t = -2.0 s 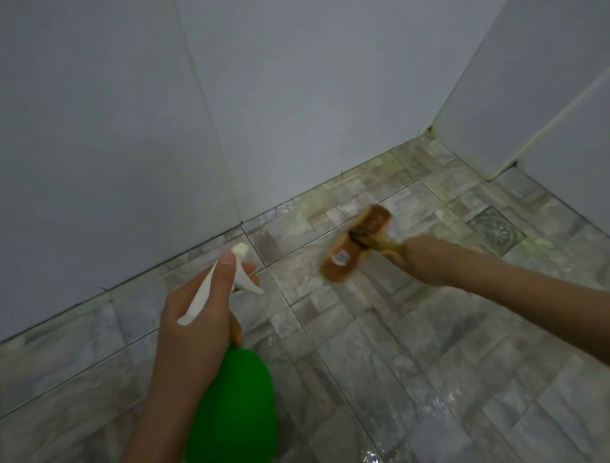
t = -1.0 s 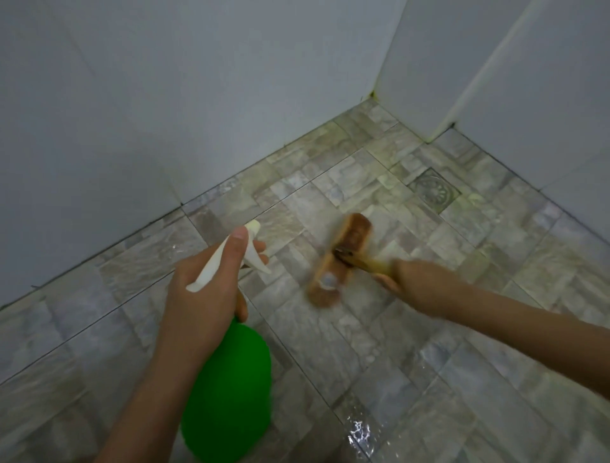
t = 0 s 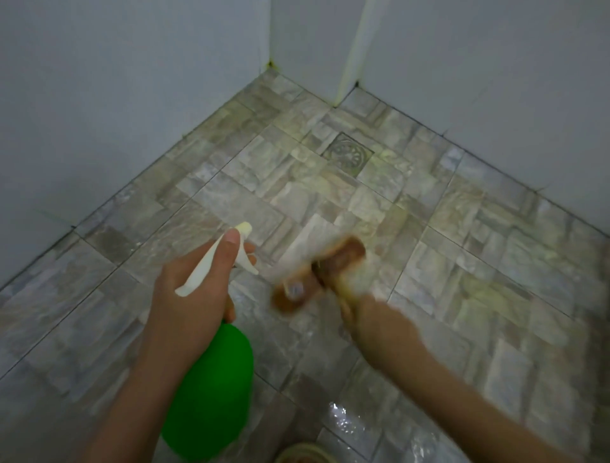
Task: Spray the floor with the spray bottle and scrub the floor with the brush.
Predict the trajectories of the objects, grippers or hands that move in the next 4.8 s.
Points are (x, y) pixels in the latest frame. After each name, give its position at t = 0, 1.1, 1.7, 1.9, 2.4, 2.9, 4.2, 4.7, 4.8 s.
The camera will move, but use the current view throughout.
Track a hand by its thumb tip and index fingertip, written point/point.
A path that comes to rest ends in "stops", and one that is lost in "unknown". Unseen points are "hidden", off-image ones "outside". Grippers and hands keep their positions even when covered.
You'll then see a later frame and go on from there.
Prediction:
green spray bottle with white trigger: (216, 348) (250, 338) (263, 313) (268, 310) (336, 354) (415, 369) (431, 291) (386, 257) (377, 253)
wooden long-handled scrub brush: (334, 284) (386, 220) (394, 170) (390, 185) (448, 313) (517, 314) (553, 241) (474, 191) (482, 210)
left hand: (231, 226)/(260, 242) (279, 212)/(300, 235) (280, 197)/(305, 221) (292, 194)/(311, 220) (389, 251)/(392, 273) (485, 269)/(487, 300) (474, 202)/(484, 227) (417, 166)/(439, 189) (401, 161)/(428, 181)
right hand: (338, 296)/(354, 309) (386, 231)/(391, 244) (397, 175)/(401, 193) (392, 192)/(403, 212) (449, 324)/(450, 348) (516, 327)/(504, 340) (557, 249)/(555, 274) (485, 203)/(503, 222) (497, 219)/(517, 237)

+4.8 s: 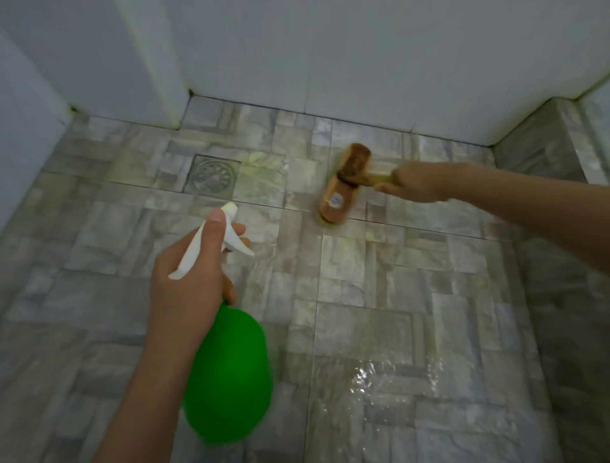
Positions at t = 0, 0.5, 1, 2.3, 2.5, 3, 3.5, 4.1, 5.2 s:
green spray bottle with white trigger: (228, 333) (136, 370) (109, 427) outside outside outside outside (92, 445) outside
wooden long-handled scrub brush: (362, 179) (295, 185) (253, 189) (248, 315) (249, 315) (217, 208) (250, 200) (234, 187) (285, 271)
left hand: (213, 203)/(251, 217) (99, 236)/(150, 252) (78, 276)/(136, 286) outside/(63, 437) outside/(34, 444) outside/(55, 388) (45, 339)/(110, 338) (57, 300)/(112, 307) (67, 352)/(116, 360)
right hand: (377, 184)/(403, 192) (305, 189)/(338, 191) (261, 193)/(279, 204) (257, 335)/(275, 342) (250, 333)/(272, 345) (217, 218)/(237, 232) (259, 208)/(284, 224) (242, 191)/(274, 202) (292, 291)/(310, 301)

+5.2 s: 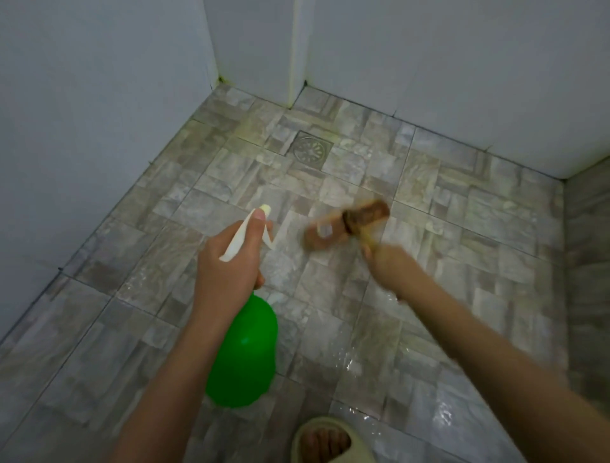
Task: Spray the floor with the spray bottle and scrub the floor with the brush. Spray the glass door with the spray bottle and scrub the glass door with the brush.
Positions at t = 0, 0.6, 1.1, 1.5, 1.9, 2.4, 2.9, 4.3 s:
green spray bottle with white trigger: (248, 314) (248, 239) hidden hidden hidden hidden hidden hidden
wooden long-handled scrub brush: (359, 230) (367, 171) hidden hidden hidden hidden hidden hidden
left hand: (255, 206)/(277, 222) (255, 121)/(276, 151) unknown
right hand: (363, 244)/(372, 260) (366, 178)/(369, 209) unknown

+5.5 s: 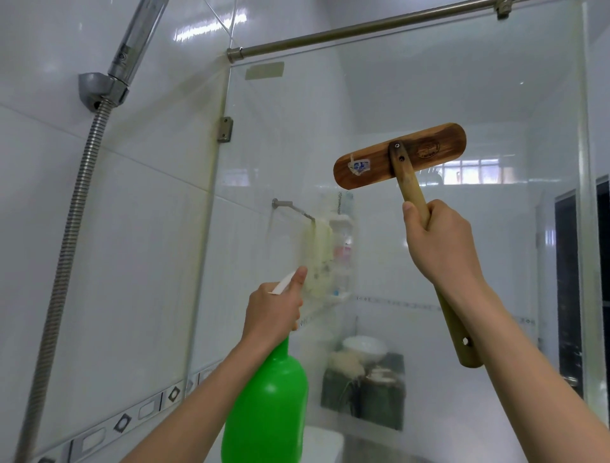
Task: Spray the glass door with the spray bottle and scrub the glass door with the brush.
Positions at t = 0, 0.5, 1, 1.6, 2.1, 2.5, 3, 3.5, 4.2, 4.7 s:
green spray bottle with white trigger: (272, 380) (318, 361) (287, 297) (247, 275) (250, 287) (255, 297) (268, 293) (224, 293) (172, 304) (158, 319)
wooden long-handled scrub brush: (410, 186) (447, 193) (434, 208) (397, 157) (435, 241) (471, 248) (457, 191) (399, 147) (304, 209) (271, 184)
left hand: (303, 264)/(302, 302) (342, 244)/(350, 268) (299, 190)/(310, 226) (259, 165)/(274, 192) (260, 172)/(278, 198) (266, 184)/(285, 210) (280, 183)/(298, 207) (235, 181)/(256, 204) (179, 195)/(203, 220) (170, 213)/(195, 235)
right hand: (409, 200)/(415, 226) (447, 209)/(452, 235) (431, 220)/(438, 240) (396, 168)/(407, 186) (426, 257)/(432, 275) (464, 258)/(468, 288) (447, 201)/(455, 227) (393, 157)/(403, 175) (301, 219)/(314, 232) (267, 194)/(278, 199)

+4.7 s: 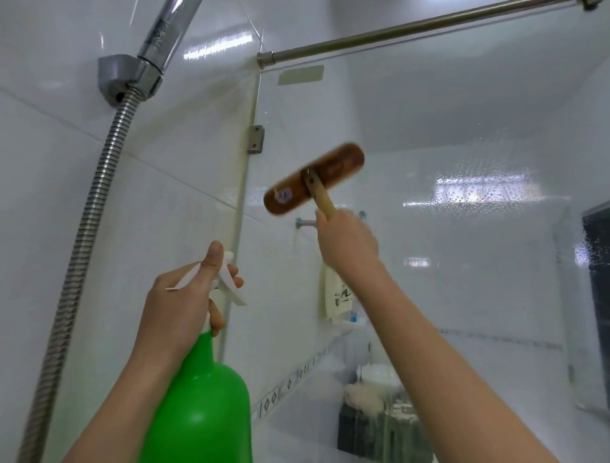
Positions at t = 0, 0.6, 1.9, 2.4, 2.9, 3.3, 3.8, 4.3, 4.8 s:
green spray bottle with white trigger: (198, 391) (184, 413) (312, 401) (347, 414) (364, 419) (385, 443) (431, 447) (449, 431) (418, 389)
wooden long-handled scrub brush: (322, 199) (320, 252) (503, 343) (519, 359) (527, 311) (590, 321) outside outside outside
left hand: (213, 236)/(242, 265) (207, 240)/(234, 270) (328, 239)/(348, 281) (364, 241)/(389, 275) (377, 235)/(401, 267) (403, 253)/(423, 290) (442, 265)/(460, 296) (457, 250)/(474, 281) (431, 215)/(450, 249)
right hand: (319, 211)/(328, 217) (317, 268)/(319, 254) (496, 361)/(514, 399) (516, 385)/(532, 419) (518, 327)/(526, 359) (580, 342)/(580, 380) outside outside outside

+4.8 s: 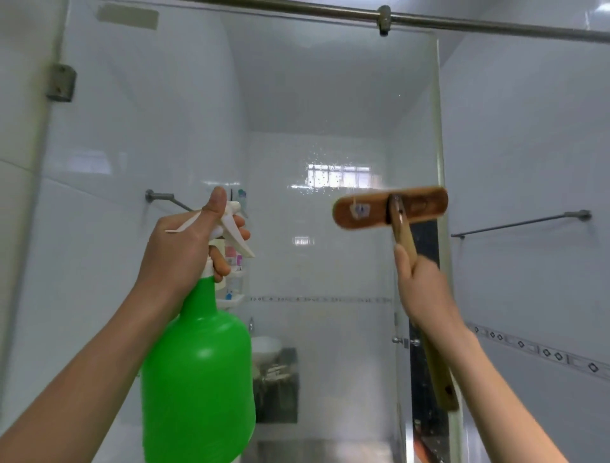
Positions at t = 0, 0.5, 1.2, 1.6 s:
green spray bottle with white trigger: (199, 344) (173, 307) (6, 299) outside
wooden long-handled scrub brush: (403, 234) (361, 202) (262, 170) (195, 158)
left hand: (220, 185)/(245, 217) (193, 145)/(221, 181) (8, 91)/(66, 142) outside
right hand: (399, 244)/(395, 266) (354, 212)/(356, 245) (260, 181)/(277, 211) (195, 168)/(213, 192)

